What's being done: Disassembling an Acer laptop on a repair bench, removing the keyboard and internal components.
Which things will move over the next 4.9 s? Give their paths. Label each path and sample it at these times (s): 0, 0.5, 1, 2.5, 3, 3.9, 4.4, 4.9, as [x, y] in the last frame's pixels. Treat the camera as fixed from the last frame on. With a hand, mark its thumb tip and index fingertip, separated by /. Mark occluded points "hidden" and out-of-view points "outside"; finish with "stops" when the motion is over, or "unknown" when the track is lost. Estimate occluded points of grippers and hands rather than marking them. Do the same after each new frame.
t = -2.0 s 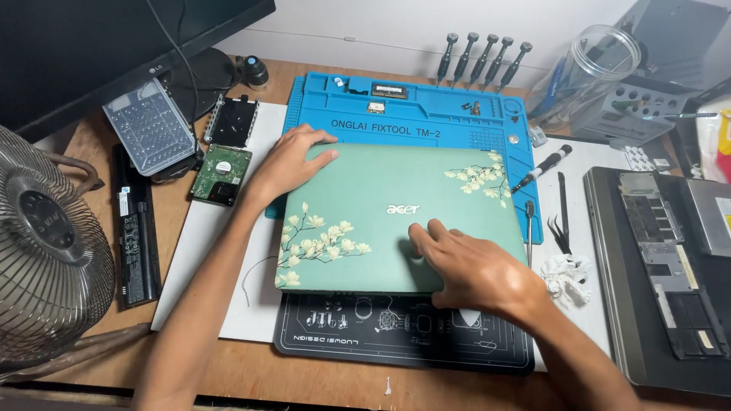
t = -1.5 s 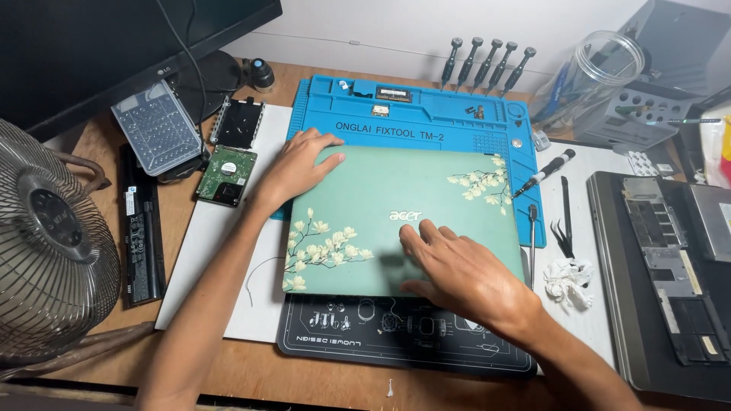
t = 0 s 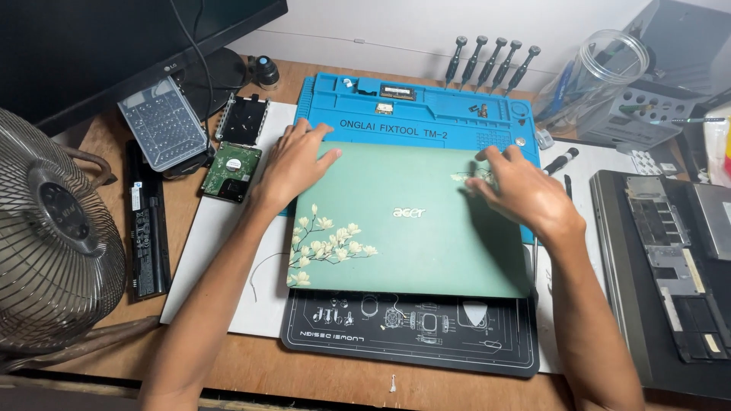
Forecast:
green floral Acer laptop: [407, 218] [408, 218] [399, 220] [406, 217] [407, 216] [429, 196] [484, 138] [431, 153]
black and silver screwdriver: [560, 162] [560, 162] [551, 173] [565, 158] hidden hidden [561, 191] [561, 191]
left hand: [334, 151]/[330, 134] [336, 153]/[313, 141] [339, 154]/[315, 142] [335, 148]/[316, 139] [334, 152]/[313, 136] [342, 137]/[312, 96] [336, 130]/[285, 85] [316, 152]/[291, 131]
right hand: [476, 181]/[482, 164] [504, 158]/[513, 167] [533, 196]/[522, 170] [552, 170]/[561, 169] [477, 165]/[507, 179] [544, 134]/[582, 158] [628, 162]/[687, 110] [566, 198]/[579, 173]

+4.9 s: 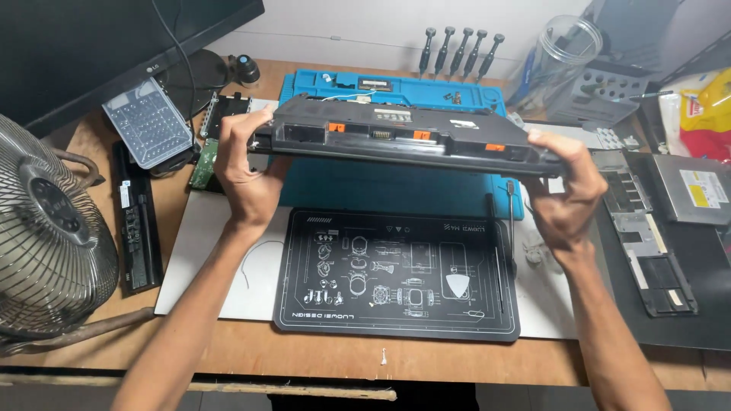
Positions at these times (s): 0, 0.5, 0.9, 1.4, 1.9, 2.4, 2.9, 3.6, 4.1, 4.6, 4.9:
green floral Acer laptop: [402, 135] [387, 160] [382, 186] [381, 189] [381, 189] [379, 185] [379, 185] [379, 185] [379, 185] [381, 188] [383, 176]
left hand: [294, 137]/[267, 116] [290, 180]/[275, 163] [291, 239]/[286, 220] [283, 255]/[287, 222] [304, 207]/[295, 192] [305, 143]/[311, 157] [316, 149]/[311, 160] [310, 146]/[313, 153] [314, 140]/[313, 143] [303, 132]/[301, 108] [298, 118]/[292, 87]
right hand: [526, 167]/[533, 141] [487, 194]/[492, 177] [477, 251]/[471, 223] [479, 265]/[473, 225] [479, 265]/[468, 223] [470, 235]/[462, 199] [452, 210]/[446, 175] [421, 178]/[417, 146] [467, 129]/[471, 125] [448, 139]/[481, 145] [471, 135]/[496, 132]

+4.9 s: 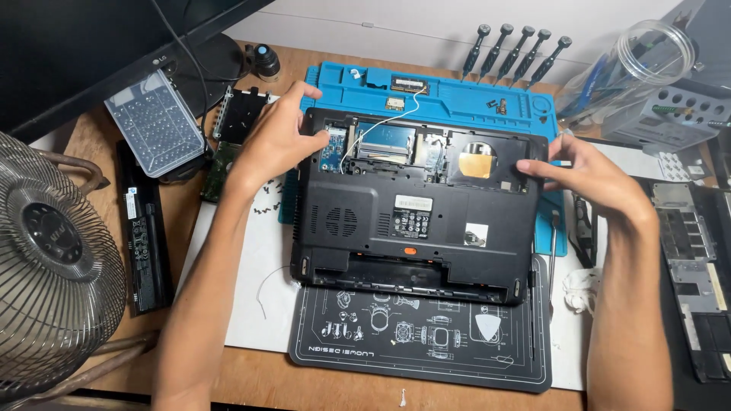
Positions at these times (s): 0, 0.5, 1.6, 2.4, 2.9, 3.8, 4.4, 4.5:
green floral Acer laptop: [416, 205] [429, 214] [434, 218] [435, 214] [429, 213] [433, 213] [427, 209] [425, 207]
left hand: [324, 136]/[319, 97] [315, 167]/[319, 121] [314, 183]/[313, 133] [315, 175]/[316, 130] [316, 155]/[315, 125] [315, 153]/[314, 125] [317, 150]/[315, 120] [320, 145]/[319, 114]
right hand: [522, 166]/[551, 164] [600, 208]/[618, 187] [611, 224]/[622, 200] [606, 219]/[620, 193] [597, 211]/[621, 180] [601, 205]/[616, 180] [593, 200]/[604, 152] [590, 199]/[611, 125]

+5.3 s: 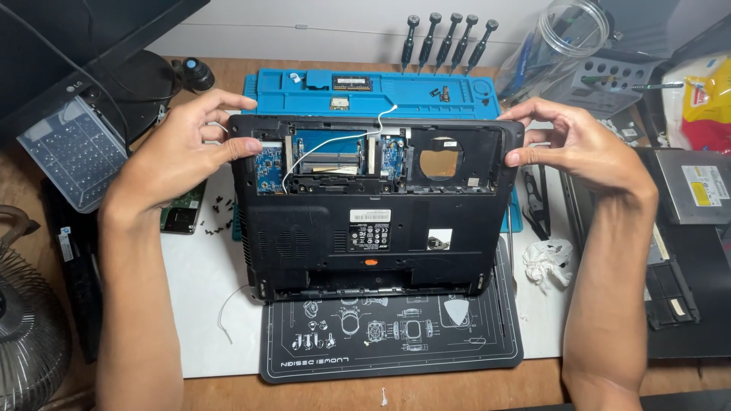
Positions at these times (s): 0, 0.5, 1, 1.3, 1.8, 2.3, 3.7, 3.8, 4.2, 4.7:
green floral Acer laptop: [372, 205] [379, 197] [392, 145] [387, 129] [394, 129] [400, 134] [383, 191] [379, 192] [375, 193] [367, 174]
left hand: [260, 146]/[258, 107] [247, 139]/[248, 108] [237, 120]/[224, 81] [239, 116]/[229, 86] [383, 161]/[354, 90] [399, 162]/[368, 113] [360, 339]/[363, 328] [358, 339]/[362, 334] [362, 340]/[363, 341] [348, 310]/[343, 319]
right hand: [508, 161]/[500, 125] [538, 150]/[532, 114] [583, 130]/[603, 81] [557, 131]/[583, 89] [558, 130]/[577, 88] [575, 102]/[560, 96] [546, 5]/[528, 34] outside/[550, 42] outside/[538, 39] outside/[522, 6]

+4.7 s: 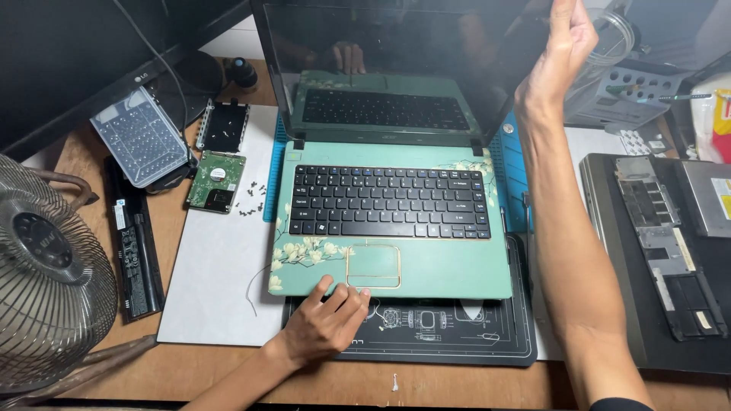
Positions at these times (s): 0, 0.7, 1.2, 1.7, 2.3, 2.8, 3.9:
left hand: [365, 292]/[360, 301] [374, 301]/[364, 297] [417, 253]/[402, 248] [435, 225]/[434, 197] [406, 191]/[395, 176] [412, 196]/[401, 182] [470, 221]/[472, 203]
right hand: outside/[544, 15] outside/[563, 39] [516, 132]/[540, 81] [514, 169]/[513, 134] [499, 174]/[491, 148] [510, 180]/[504, 158] [526, 244]/[529, 215]

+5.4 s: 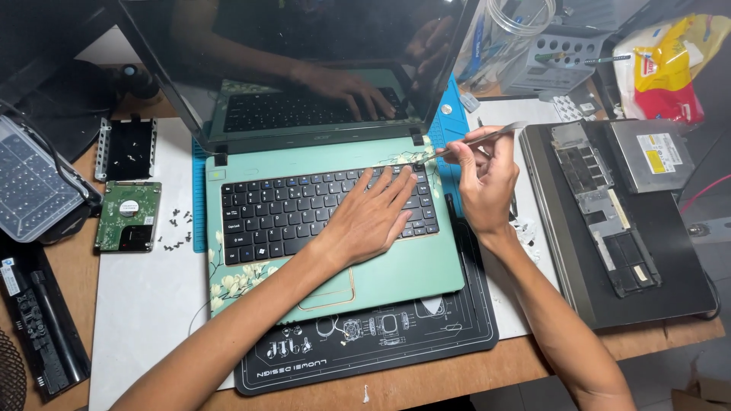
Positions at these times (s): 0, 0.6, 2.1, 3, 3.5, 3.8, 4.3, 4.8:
metal pry tool: [474, 142] [452, 165] [473, 139] [412, 221] [411, 192] [399, 220] [393, 218] [393, 133]
left hand: [410, 215]/[413, 180] [410, 216]/[412, 180] [407, 214]/[404, 178] [389, 232]/[384, 192] [389, 233]/[384, 191] [370, 219]/[380, 190] [344, 193]/[351, 171] [343, 194]/[349, 172]
right hand: [458, 141]/[467, 139] [437, 161]/[448, 162] [466, 131]/[473, 127] [410, 213]/[403, 219] [408, 184]/[400, 193] [395, 210]/[389, 215] [391, 240]/[391, 211] [385, 138]/[386, 133]

